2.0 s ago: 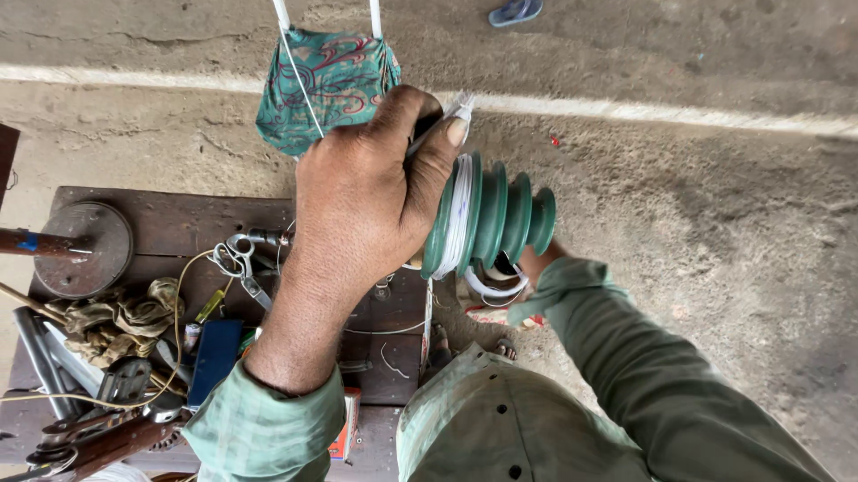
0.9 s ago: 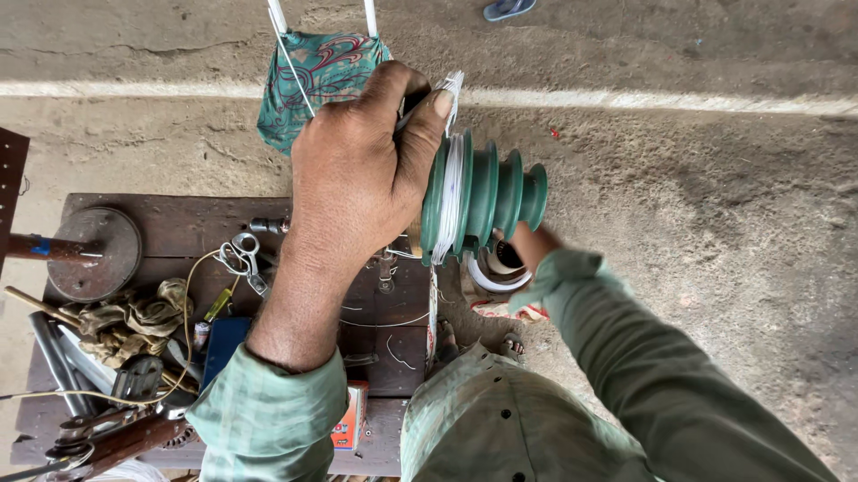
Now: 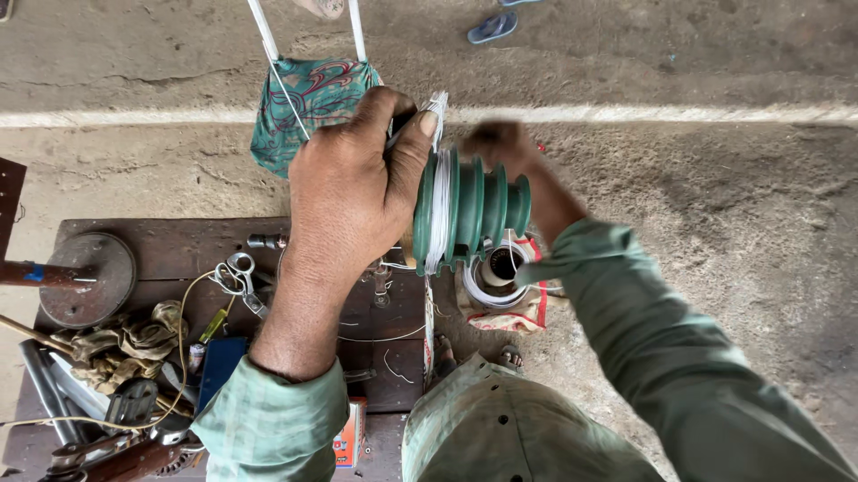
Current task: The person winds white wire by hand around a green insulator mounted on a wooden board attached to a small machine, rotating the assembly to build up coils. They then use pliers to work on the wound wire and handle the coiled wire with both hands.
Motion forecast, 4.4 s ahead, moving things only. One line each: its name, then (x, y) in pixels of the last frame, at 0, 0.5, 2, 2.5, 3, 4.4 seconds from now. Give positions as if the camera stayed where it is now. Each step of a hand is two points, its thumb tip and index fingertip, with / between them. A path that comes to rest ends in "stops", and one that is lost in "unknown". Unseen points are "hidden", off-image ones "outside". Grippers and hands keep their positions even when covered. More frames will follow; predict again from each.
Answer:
right hand: (456, 156)/(467, 162) (447, 321)/(457, 316) (444, 267)/(454, 275) (469, 164)/(502, 142) (434, 289)/(442, 298) (455, 117)/(485, 112)

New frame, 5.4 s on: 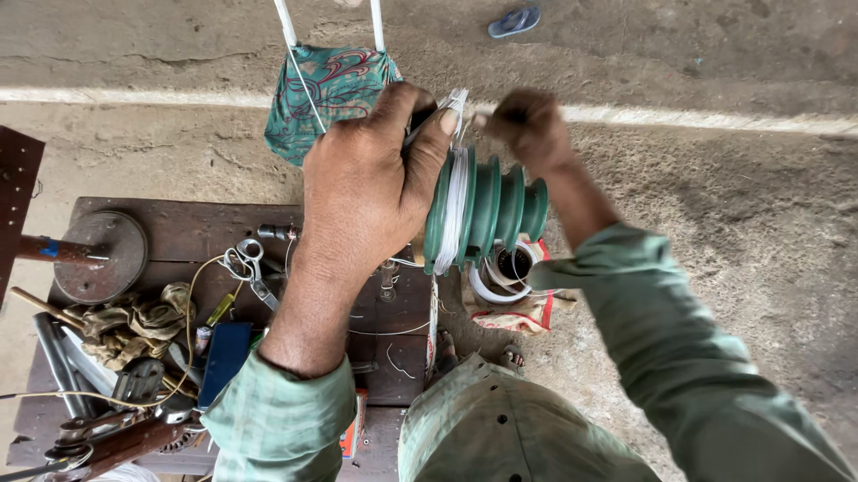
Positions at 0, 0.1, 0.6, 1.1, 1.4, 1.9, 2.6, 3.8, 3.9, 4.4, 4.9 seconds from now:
right hand: (469, 132)/(483, 126) (459, 190)/(457, 183) (455, 303)/(476, 303) (458, 244)/(472, 256) (447, 322)/(461, 322) (468, 134)/(483, 143) (480, 226)/(518, 207) (466, 184)/(474, 197) (460, 237)/(466, 248) (471, 264)/(500, 245) (456, 262)/(459, 267)

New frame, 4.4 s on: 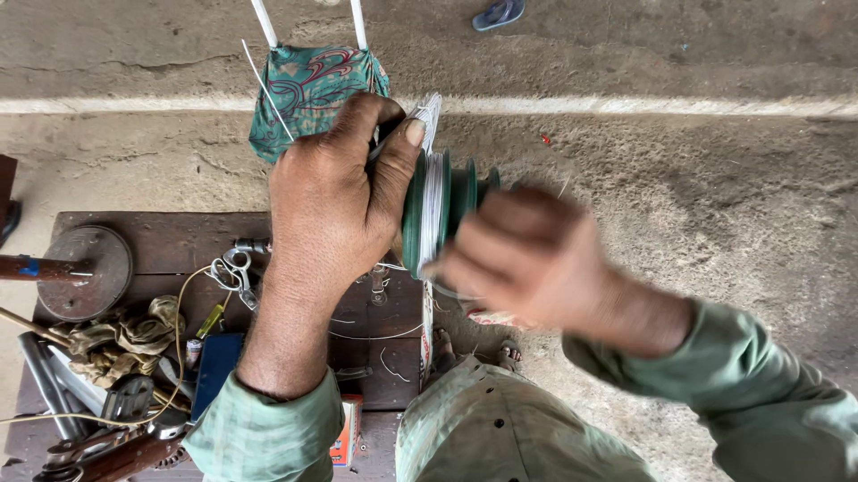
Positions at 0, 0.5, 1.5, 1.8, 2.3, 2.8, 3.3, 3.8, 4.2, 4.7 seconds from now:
green stepped coil former: (459, 201) (461, 214) (464, 216) (466, 216) (467, 221) (465, 217) (467, 218) (465, 212) (467, 217) (456, 216)
right hand: (451, 270)/(479, 251) (445, 262)/(447, 268) (448, 232)/(445, 228) (440, 321)/(458, 328) (472, 124)/(481, 123) (451, 327)/(463, 326) (457, 205)/(463, 213) (464, 255)/(491, 256) (455, 229)/(453, 230) (475, 215)/(497, 198)

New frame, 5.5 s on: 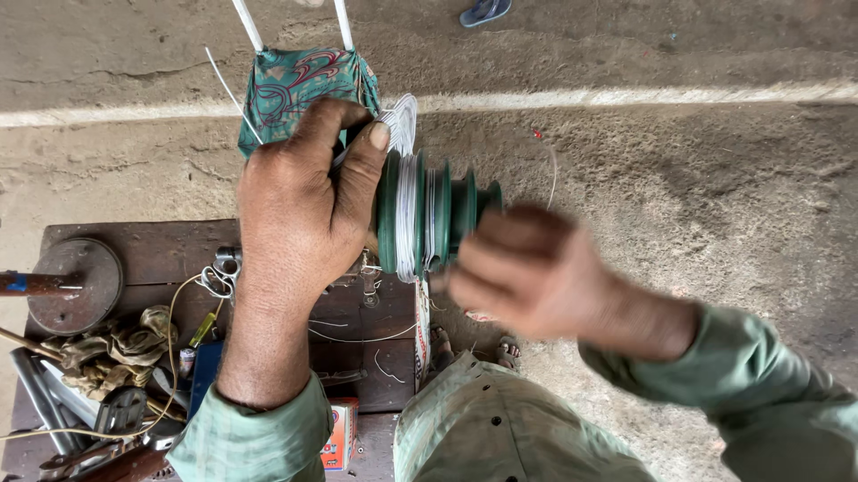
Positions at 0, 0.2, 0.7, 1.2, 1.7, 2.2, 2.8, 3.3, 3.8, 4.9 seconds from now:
right hand: (453, 271)/(487, 266) (449, 98)/(479, 89) (426, 328)/(440, 328) (451, 157)/(440, 160) (459, 268)/(484, 253) (439, 286)/(452, 296) (454, 156)/(464, 159) (455, 306)/(470, 304) (438, 251)/(443, 257) (443, 338)/(454, 331)

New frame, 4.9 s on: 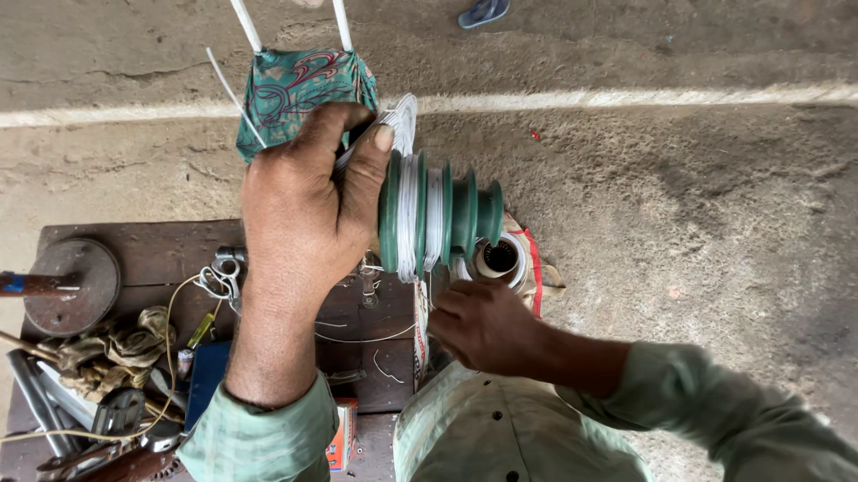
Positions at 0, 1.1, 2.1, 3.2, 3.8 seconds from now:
right hand: (445, 337)/(456, 330) (470, 122)/(496, 111) (451, 178)/(450, 181) (426, 313)/(438, 317) (441, 220)/(442, 222)

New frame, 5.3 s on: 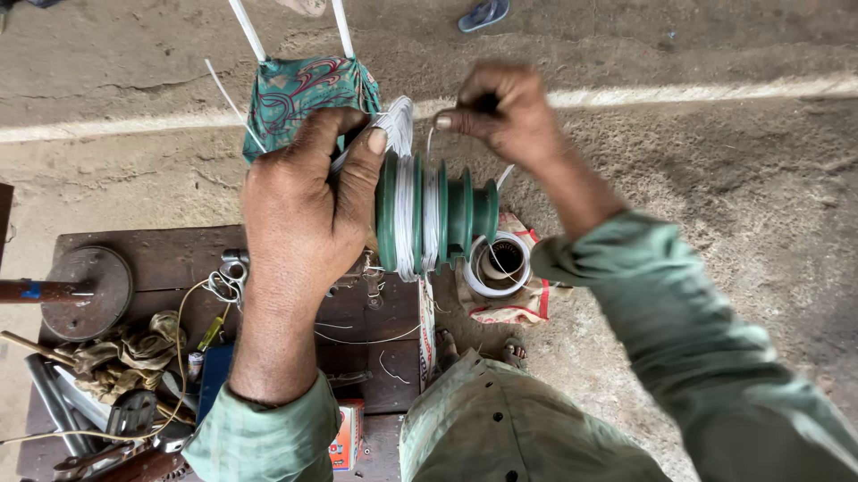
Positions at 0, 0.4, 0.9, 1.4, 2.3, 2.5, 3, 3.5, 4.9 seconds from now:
right hand: (432, 111)/(454, 110) (429, 301)/(440, 302) (451, 138)/(496, 119) (444, 335)/(455, 325) (437, 317)/(461, 317) (447, 144)/(473, 133) (435, 322)/(449, 320) (464, 166)/(448, 182) (449, 247)/(487, 234)

